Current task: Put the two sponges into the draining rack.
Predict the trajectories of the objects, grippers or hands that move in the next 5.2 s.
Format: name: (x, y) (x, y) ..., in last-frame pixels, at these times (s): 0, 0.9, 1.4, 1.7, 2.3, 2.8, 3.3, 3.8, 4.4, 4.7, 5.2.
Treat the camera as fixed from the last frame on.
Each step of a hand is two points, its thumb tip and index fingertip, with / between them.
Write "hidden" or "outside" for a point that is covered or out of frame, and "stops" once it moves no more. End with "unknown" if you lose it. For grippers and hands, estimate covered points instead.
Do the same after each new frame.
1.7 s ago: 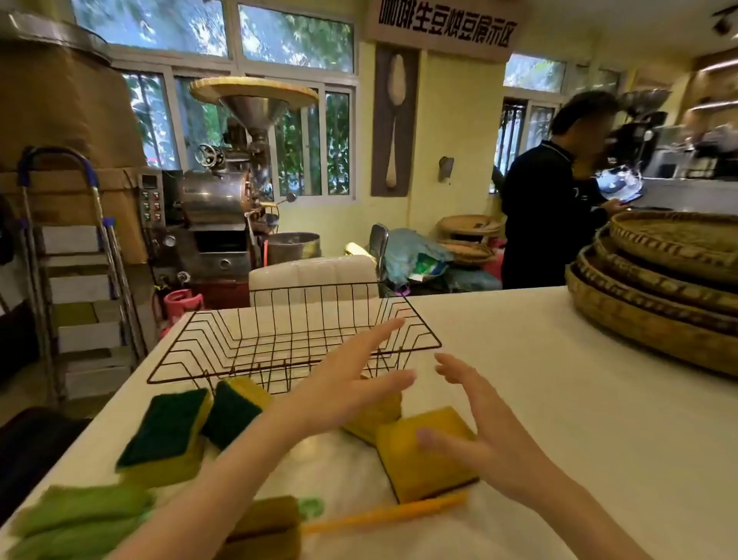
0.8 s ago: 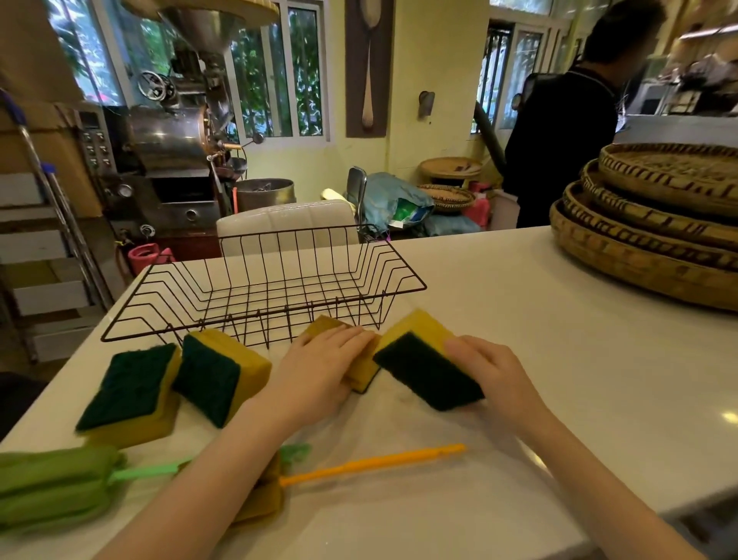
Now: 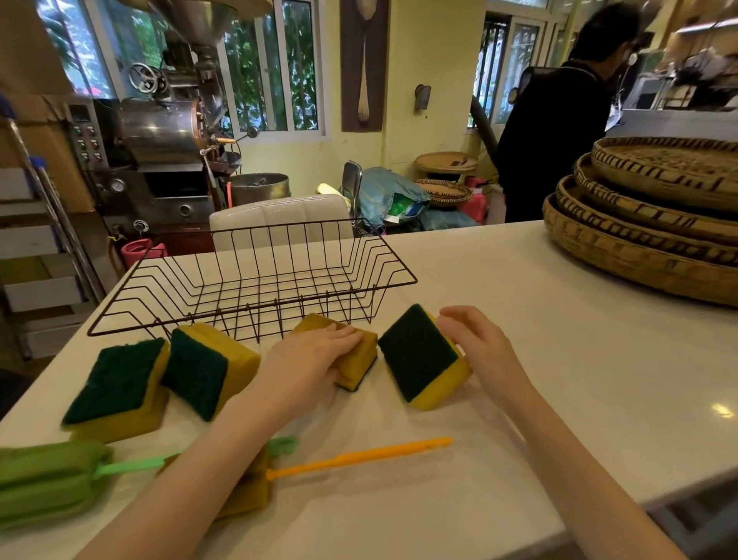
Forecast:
yellow and green sponge: (423, 357) (423, 365) (422, 370) (421, 373) (399, 288) (286, 245) (262, 275) (259, 287) (258, 288) (250, 277) (250, 277)
yellow and green sponge: (339, 350) (348, 377) (341, 383) (342, 382) (315, 294) (215, 265) (214, 290) (213, 294) (202, 284) stops
yellow and green sponge: (118, 389) (118, 389) (118, 389) (118, 389) (118, 389) (118, 389) (118, 389) (118, 389) (118, 389) (118, 389) (132, 384)
left hand: (344, 356)/(371, 315) (325, 352)/(327, 319) (366, 398)/(347, 366) (357, 419)/(352, 365) (318, 315)/(318, 272) (213, 280)/(212, 246) (216, 297)/(214, 273) (211, 298)/(214, 275) (194, 283)/(196, 247) (161, 315)/(128, 243) (150, 386)/(95, 333)
right hand: (438, 316)/(435, 311) (447, 336)/(436, 321) (422, 349)/(412, 352) (423, 407)/(406, 362) (395, 313)/(380, 270) (277, 260)/(266, 224) (246, 283)/(237, 259) (234, 293)/(231, 266) (210, 283)/(218, 265) (177, 288)/(172, 255) (181, 346)/(201, 329)

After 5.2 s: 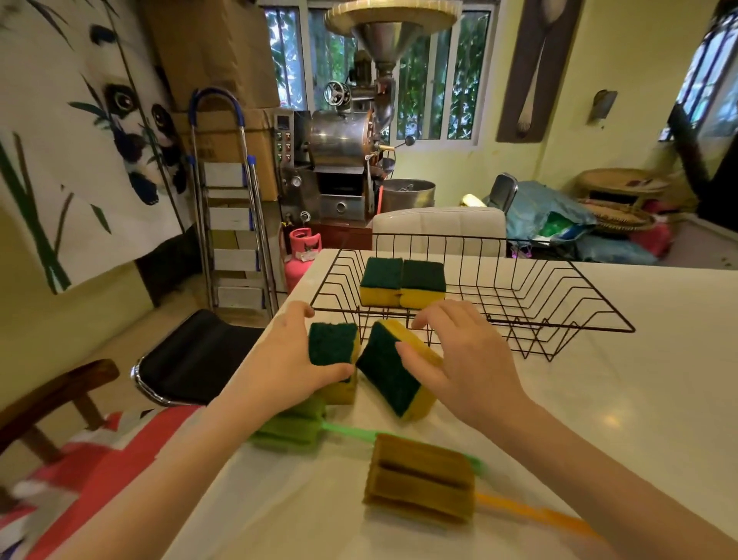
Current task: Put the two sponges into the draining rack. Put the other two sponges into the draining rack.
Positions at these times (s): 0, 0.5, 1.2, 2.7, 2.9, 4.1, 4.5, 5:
yellow and green sponge: (334, 358) (338, 356) (348, 288) (474, 289) (476, 287) (470, 289) stops
yellow and green sponge: (398, 368) (397, 369) (453, 300) (511, 273) (511, 276) (510, 292) (510, 285) (510, 285)
left hand: (358, 366)/(320, 309) (356, 378)/(342, 328) (360, 301)/(362, 260) (495, 293)/(480, 275) (494, 291)/(474, 278) (477, 294)/(477, 274) (472, 266)/(474, 240) (392, 383)/(393, 310)
right hand: (400, 340)/(410, 328) (393, 366)/(404, 335) (458, 286)/(467, 268) (521, 257)/(539, 246) (524, 261)/(545, 245) (499, 282)/(513, 283) (468, 271)/(474, 245) (387, 387)/(369, 332)

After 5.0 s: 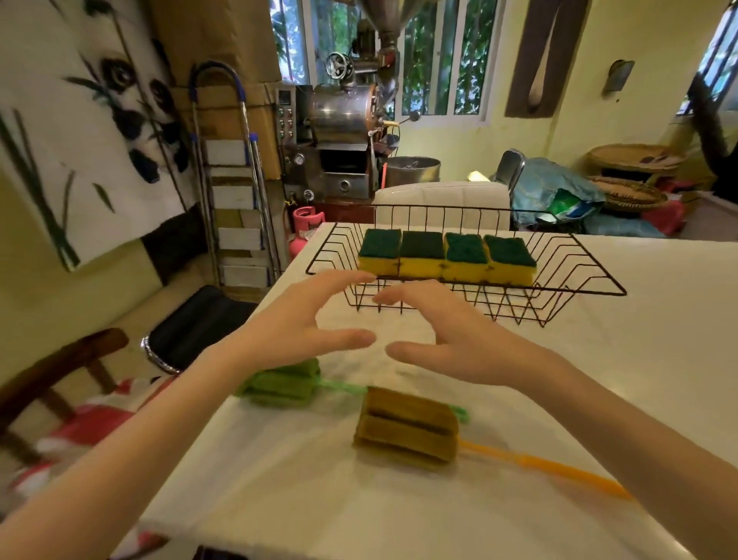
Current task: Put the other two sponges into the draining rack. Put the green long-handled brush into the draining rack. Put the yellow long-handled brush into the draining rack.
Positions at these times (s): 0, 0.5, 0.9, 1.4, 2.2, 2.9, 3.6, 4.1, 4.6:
green long-handled sponge brush: (340, 387) (346, 384) (365, 371) (419, 267) (424, 271) (425, 278) (439, 275) stops
left hand: (383, 335)/(387, 269) (299, 409)/(329, 353) (316, 380)/(342, 338) (376, 279)/(390, 231) (395, 278)/(406, 254) (402, 275)/(412, 253) (463, 299)/(481, 245) (446, 483)/(481, 356) (433, 468)/(456, 406)
right hand: (379, 341)/(363, 290) (422, 398)/(378, 381) (431, 393)/(404, 377) (478, 278)/(456, 264) (470, 272)/(460, 277) (479, 275)/(460, 288) (483, 321)/(488, 241) (504, 475)/(484, 387) (505, 452)/(490, 441)

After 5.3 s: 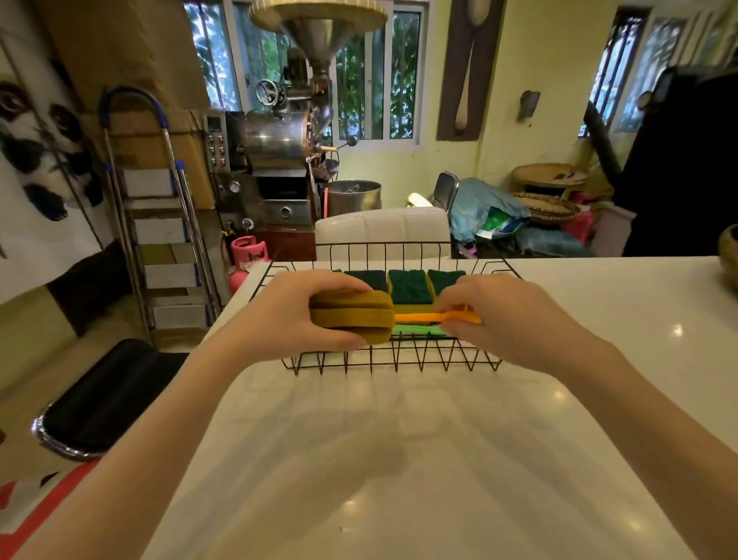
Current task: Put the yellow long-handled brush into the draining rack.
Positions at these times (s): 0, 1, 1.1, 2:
yellow long-handled sponge brush: (401, 318) (444, 218) (438, 227) (408, 337)
left hand: (367, 340)/(381, 285) (402, 250)/(414, 229) (395, 264)/(413, 246) (371, 333)/(398, 328)
right hand: (434, 312)/(421, 306) (421, 233)/(423, 222) (418, 239)/(417, 229) (451, 339)/(439, 312)

